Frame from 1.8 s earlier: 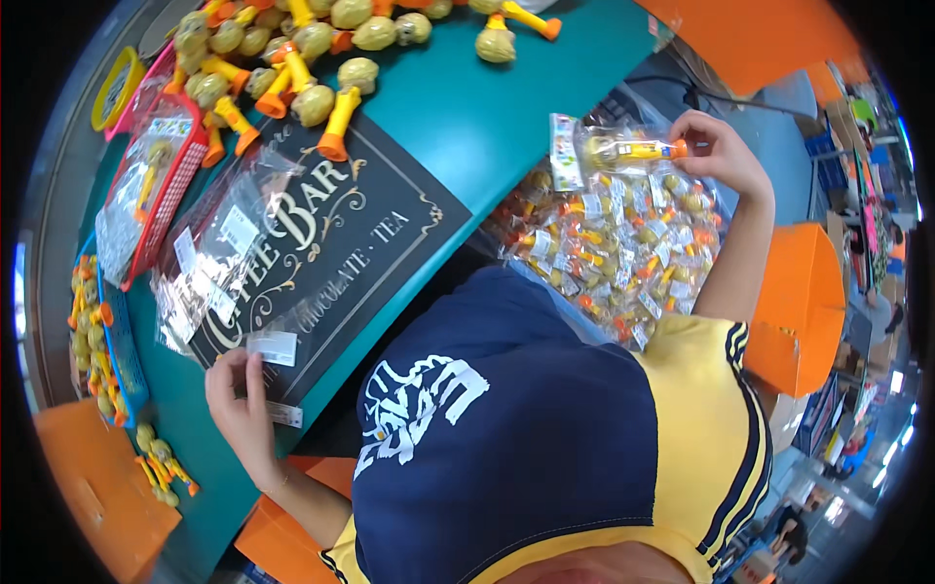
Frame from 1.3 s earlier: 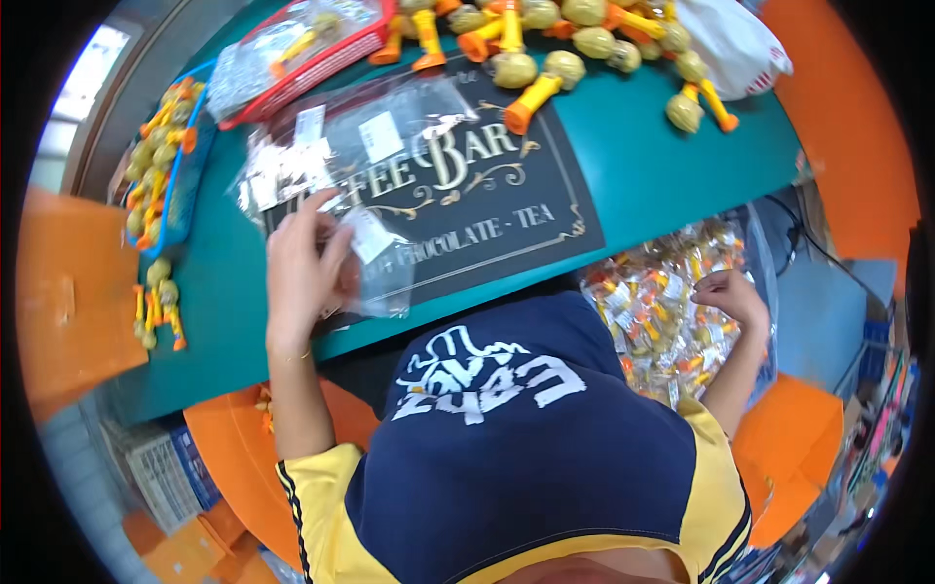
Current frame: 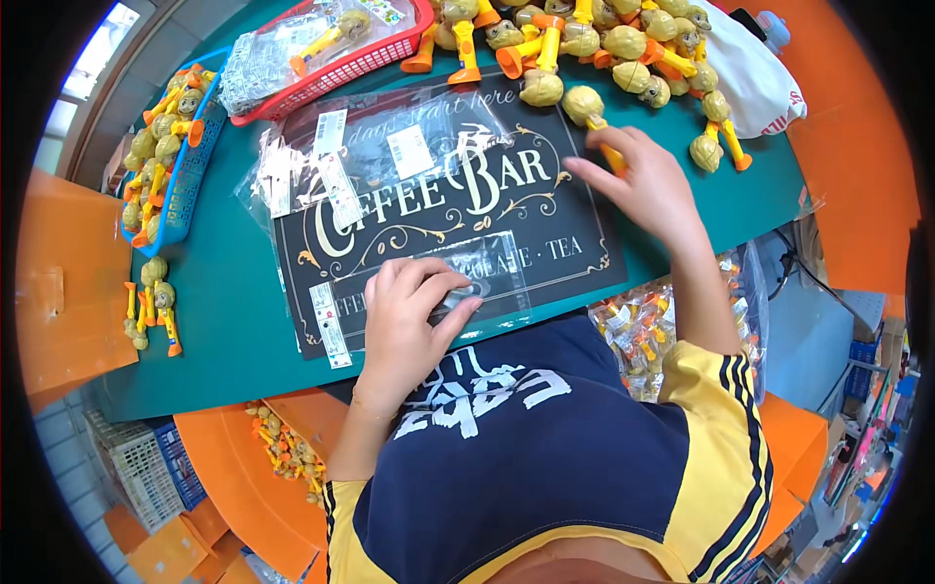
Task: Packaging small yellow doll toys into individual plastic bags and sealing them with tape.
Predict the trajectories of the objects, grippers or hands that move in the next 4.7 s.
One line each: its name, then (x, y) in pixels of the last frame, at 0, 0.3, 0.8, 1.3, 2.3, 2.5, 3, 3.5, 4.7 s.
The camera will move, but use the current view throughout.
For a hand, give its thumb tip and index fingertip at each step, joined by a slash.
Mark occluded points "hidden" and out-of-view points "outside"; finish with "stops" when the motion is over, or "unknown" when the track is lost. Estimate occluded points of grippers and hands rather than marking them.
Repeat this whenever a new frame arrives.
clear plastic bag with barcode label: (431, 292) (429, 298) (431, 302) (442, 306) (391, 329) (409, 325) (429, 309) stops
yellow doll toy with orange base: (598, 128) (601, 194) (505, 232) (532, 282) (472, 298) (458, 302) (464, 280) (448, 298) (430, 317)
left hand: (472, 303)/(462, 282) (481, 298)/(472, 267) (471, 284)/(466, 276) (473, 292)/(469, 283) (407, 280)/(406, 281) (430, 272)/(429, 274) (438, 230)/(445, 235) (456, 225)/(461, 232) (454, 229)/(453, 219)
right hand: (585, 162)/(598, 145) (608, 232)/(593, 183) (526, 258)/(510, 235) (573, 288)/(553, 259) (505, 297)/(479, 283) (489, 304)/(468, 292) (516, 268)/(509, 234) (501, 278)/(489, 251) (496, 278)/(502, 265)

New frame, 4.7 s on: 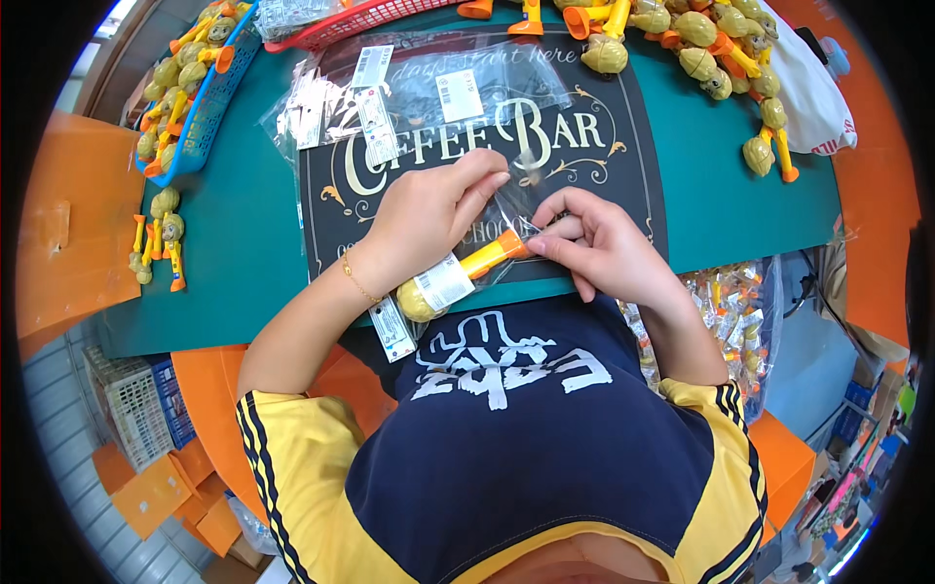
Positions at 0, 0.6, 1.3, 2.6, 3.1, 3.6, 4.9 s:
clear plastic bag with barcode label: (459, 270) (467, 286) (465, 287) (456, 280) (460, 283) (461, 286) (491, 245)
yellow doll toy with orange base: (459, 273) (467, 290) (464, 290) (453, 283) (460, 292) (461, 294) (492, 254)
left hand: (498, 183)/(497, 173) (510, 190)/(510, 185) (519, 205)/(519, 197) (477, 193)/(473, 185) (511, 187)/(509, 181) (508, 194)/(516, 188) (445, 134)/(473, 128)
right hand: (535, 241)/(543, 229) (554, 243)/(526, 227) (549, 269)/(519, 246) (540, 258)/(536, 250) (545, 256)/(543, 250) (528, 195)/(526, 178) (647, 358)/(623, 326)

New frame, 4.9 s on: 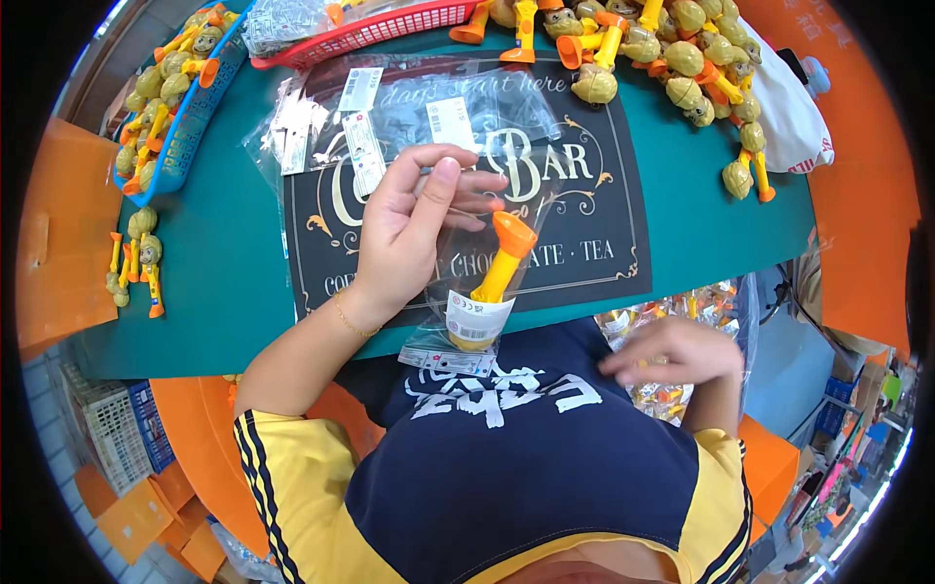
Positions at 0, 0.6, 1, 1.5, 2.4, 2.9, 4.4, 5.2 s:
clear plastic bag with barcode label: (486, 280) (473, 295) (483, 288) (488, 290) (500, 275) (488, 286) (474, 274) (472, 269)
yellow doll toy with orange base: (488, 289) (479, 299) (488, 297) (494, 297) (507, 281) (492, 287) (478, 277) (472, 269)
left hand: (442, 166)/(469, 160) (450, 192)/(473, 178) (443, 178)/(467, 169) (473, 195)/(484, 180) (484, 189)/(503, 181) (456, 194)/(468, 195) (529, 248)/(523, 215) (505, 221)/(512, 201)
right hand: (634, 380)/(610, 350) (489, 275)/(487, 215) (545, 221)/(534, 198) (554, 227)/(558, 220) (566, 204)/(564, 196) (571, 234)/(557, 228) (565, 247)/(541, 244) (587, 237)/(578, 194)

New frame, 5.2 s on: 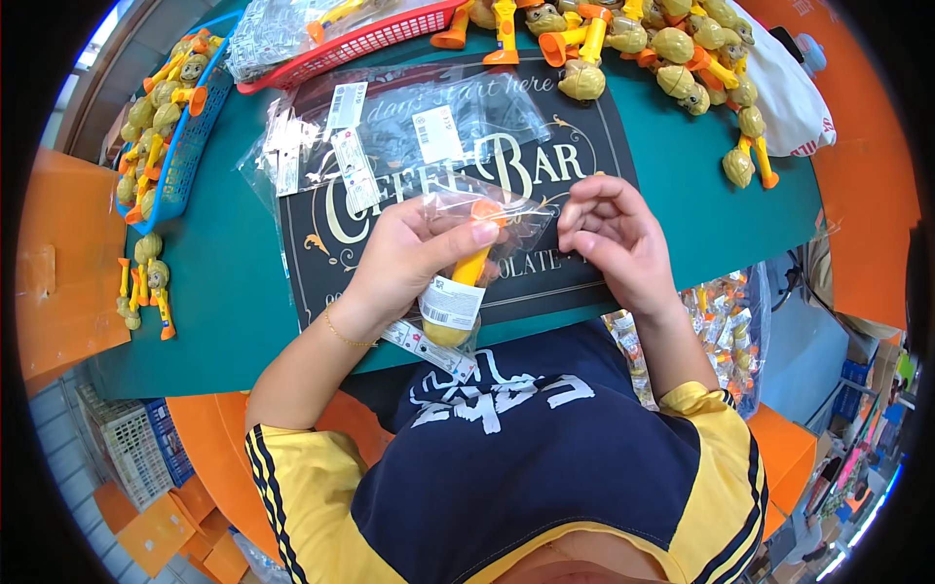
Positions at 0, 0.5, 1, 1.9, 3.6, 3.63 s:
clear plastic bag with barcode label: (465, 280) (469, 291) (468, 317) (527, 237) (526, 301) (527, 310)
yellow doll toy with orange base: (465, 280) (473, 293) (477, 306) (540, 234) (527, 298) (527, 310)
left hand: (492, 231)/(501, 208) (511, 274)/(511, 232) (533, 308)/(522, 246) (486, 274)/(465, 228) (506, 333)/(494, 281) (506, 343)/(497, 291)
right hand: (578, 241)/(567, 196) (559, 278)/(559, 264) (479, 273)/(498, 236) (603, 177)/(616, 177) (585, 260)/(586, 252) (580, 261)/(583, 253)

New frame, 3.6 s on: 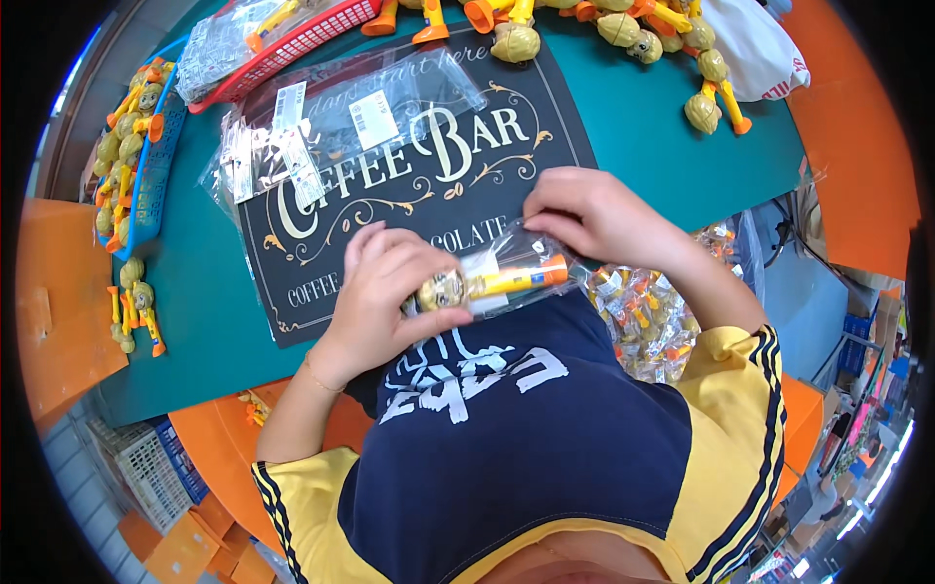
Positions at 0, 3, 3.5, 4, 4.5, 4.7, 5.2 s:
clear plastic bag with barcode label: (383, 121) (393, 211) (401, 238) (398, 271) (400, 277) (399, 281) (396, 297)
yellow doll toy with orange base: (522, 19) (522, 19) (519, 33) (476, 176) (473, 197) (533, 217) (500, 240)
left hand: (465, 319)/(449, 267) (419, 300)/(406, 241) (455, 268)/(451, 225) (457, 271)/(448, 239) (442, 260)/(437, 253) (442, 262)/(436, 255) (459, 271)/(451, 237)
right hand: (534, 228)/(536, 219) outside (556, 25)/(525, 2) (491, 189)/(464, 204) (485, 215)/(464, 217) (555, 231)/(536, 203) (538, 259)/(517, 239)

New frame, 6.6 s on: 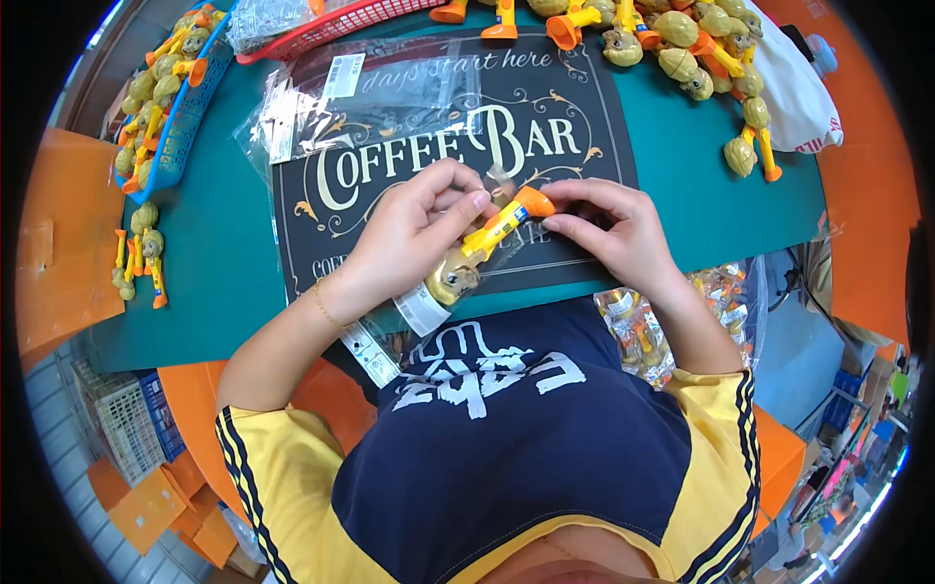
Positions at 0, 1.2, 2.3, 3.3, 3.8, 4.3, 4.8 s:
clear plastic bag with barcode label: (443, 289) (444, 279) (472, 299) (473, 299) (466, 295) stops
yellow doll toy with orange base: (485, 244) (442, 279) (476, 299) (472, 300) (462, 293) stops
left hand: (481, 201)/(481, 203) (484, 175)/(486, 177) (522, 196)/(524, 192) (530, 207)/(532, 202) (522, 199)/(520, 191) (518, 200)/(513, 190) (526, 202)/(534, 189)
right hand: (551, 223)/(547, 194) (530, 238)/(527, 231) (544, 249)/(529, 230) (543, 253)/(539, 239) (534, 278)/(514, 234) (539, 270)/(523, 231) (533, 271)/(522, 230)

